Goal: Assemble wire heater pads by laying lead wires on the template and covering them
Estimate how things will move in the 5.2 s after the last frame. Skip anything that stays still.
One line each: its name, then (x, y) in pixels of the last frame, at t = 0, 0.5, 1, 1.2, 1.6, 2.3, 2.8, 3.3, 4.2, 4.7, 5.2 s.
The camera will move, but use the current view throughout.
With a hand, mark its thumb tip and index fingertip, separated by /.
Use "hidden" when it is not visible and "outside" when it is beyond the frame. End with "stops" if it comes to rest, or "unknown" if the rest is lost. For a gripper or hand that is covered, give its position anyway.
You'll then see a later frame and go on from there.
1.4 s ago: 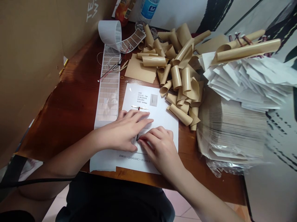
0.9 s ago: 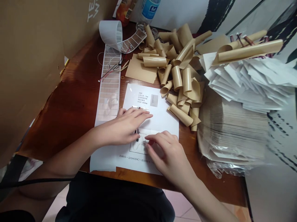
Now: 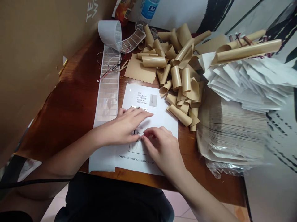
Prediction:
red and black lead with thin heater wire: (137, 131) (139, 111) (138, 111) (139, 111) (138, 111) (139, 112) (138, 112) (138, 112) (137, 125) (137, 125) (137, 128)
left hand: (142, 134)/(153, 118) (146, 141)/(142, 142) (144, 136)/(139, 138) (143, 136)/(139, 138) (144, 133)/(141, 136) (142, 137)/(139, 140) (141, 135)/(139, 138) (141, 135)/(140, 135) (139, 128)/(143, 126) (140, 128)/(143, 128) (142, 133)/(144, 135)
right hand: (145, 136)/(144, 137) (152, 145)/(148, 147) (148, 155)/(141, 152) (147, 155)/(141, 153) (146, 153)/(141, 148) (145, 154)/(141, 150) (142, 155)/(138, 147) (148, 153)/(143, 148) (150, 154)/(144, 154) stops

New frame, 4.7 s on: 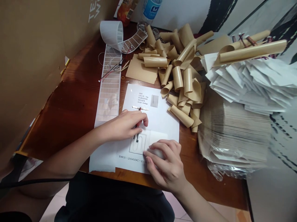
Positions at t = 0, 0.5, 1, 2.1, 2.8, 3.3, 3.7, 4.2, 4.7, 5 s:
red and black lead with thin heater wire: (138, 126) (138, 129) (139, 115) (139, 115) (139, 115) (139, 113) (139, 113) (139, 113) (139, 114) (139, 117)
left hand: (141, 128)/(144, 128) (143, 133)/(145, 135) (141, 149)/(140, 151) (142, 149)/(140, 151) (141, 148)/(144, 145) (140, 135)/(139, 138) (140, 134)/(138, 139) (140, 132)/(138, 137) (141, 134)/(137, 138) (143, 144)/(141, 147)

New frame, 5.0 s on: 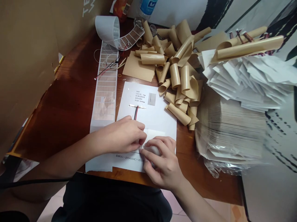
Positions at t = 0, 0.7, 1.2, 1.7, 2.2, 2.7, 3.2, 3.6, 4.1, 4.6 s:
left hand: (140, 143)/(138, 146) (141, 145)/(137, 149) (141, 145)/(137, 150) (140, 146)/(135, 150) (140, 135)/(140, 139) (140, 132)/(139, 131) (140, 133)/(138, 131) (140, 137)/(139, 133) (141, 136)/(140, 132) (140, 141)/(141, 133)

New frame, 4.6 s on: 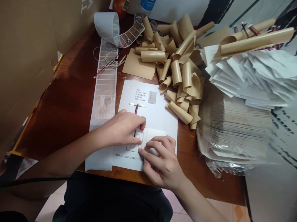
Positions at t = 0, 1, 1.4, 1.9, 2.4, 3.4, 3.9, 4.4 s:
red and black lead with thin heater wire: (136, 111) (136, 111) (136, 111) (128, 115) stops
left hand: (140, 140)/(140, 132) (140, 139)/(141, 131) (141, 139)/(141, 131) (144, 127)/(141, 127) (140, 128)/(138, 124) (139, 129)/(138, 122) (123, 92)/(124, 87) (94, 78)/(90, 73)
right hand: (148, 157)/(140, 153) (148, 154)/(140, 150) (146, 155)/(139, 151) (147, 156)/(140, 153) (146, 155)/(139, 151) (149, 149)/(143, 147) (152, 145)/(147, 141) (137, 132)/(130, 125)

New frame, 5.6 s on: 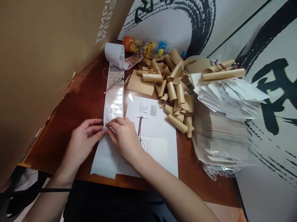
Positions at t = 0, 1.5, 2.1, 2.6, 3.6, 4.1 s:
small clear sticker: hidden hidden (111, 127) (110, 128) (137, 145) (138, 144)
left hand: (107, 130)/(100, 122) (104, 136)/(106, 129) (110, 135)/(111, 122) (112, 132)/(112, 123) (131, 146)/(134, 142) (133, 144)/(135, 143)
right hand: (107, 129)/(105, 128) (111, 126)/(106, 130) (113, 125)/(108, 126) (113, 123)/(110, 126) (142, 151)/(137, 146) (144, 149)/(138, 145)

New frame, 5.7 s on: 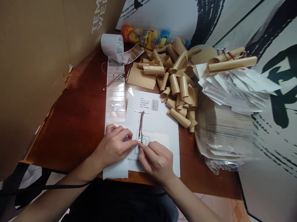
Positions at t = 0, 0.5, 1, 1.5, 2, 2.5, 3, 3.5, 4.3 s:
white folding adhesive pad: (153, 138) (153, 138) (153, 138) (153, 138) (153, 138) (153, 138) (153, 138) (153, 138) (157, 144)
left hand: (133, 141)/(138, 143) (134, 141)/(138, 143) (132, 141)/(136, 144) (132, 142)/(136, 144) (132, 144)/(139, 141) (132, 143)/(137, 143) (133, 140)/(139, 141) (132, 145)/(141, 142) (124, 140)/(140, 138)
right hand: (143, 147)/(139, 147) (142, 146)/(138, 143) (143, 146)/(139, 144) (138, 146)/(138, 149) (142, 147)/(138, 143) (143, 144)/(139, 139) (149, 143)/(144, 141) (168, 139)/(170, 132) (173, 145)/(171, 137)

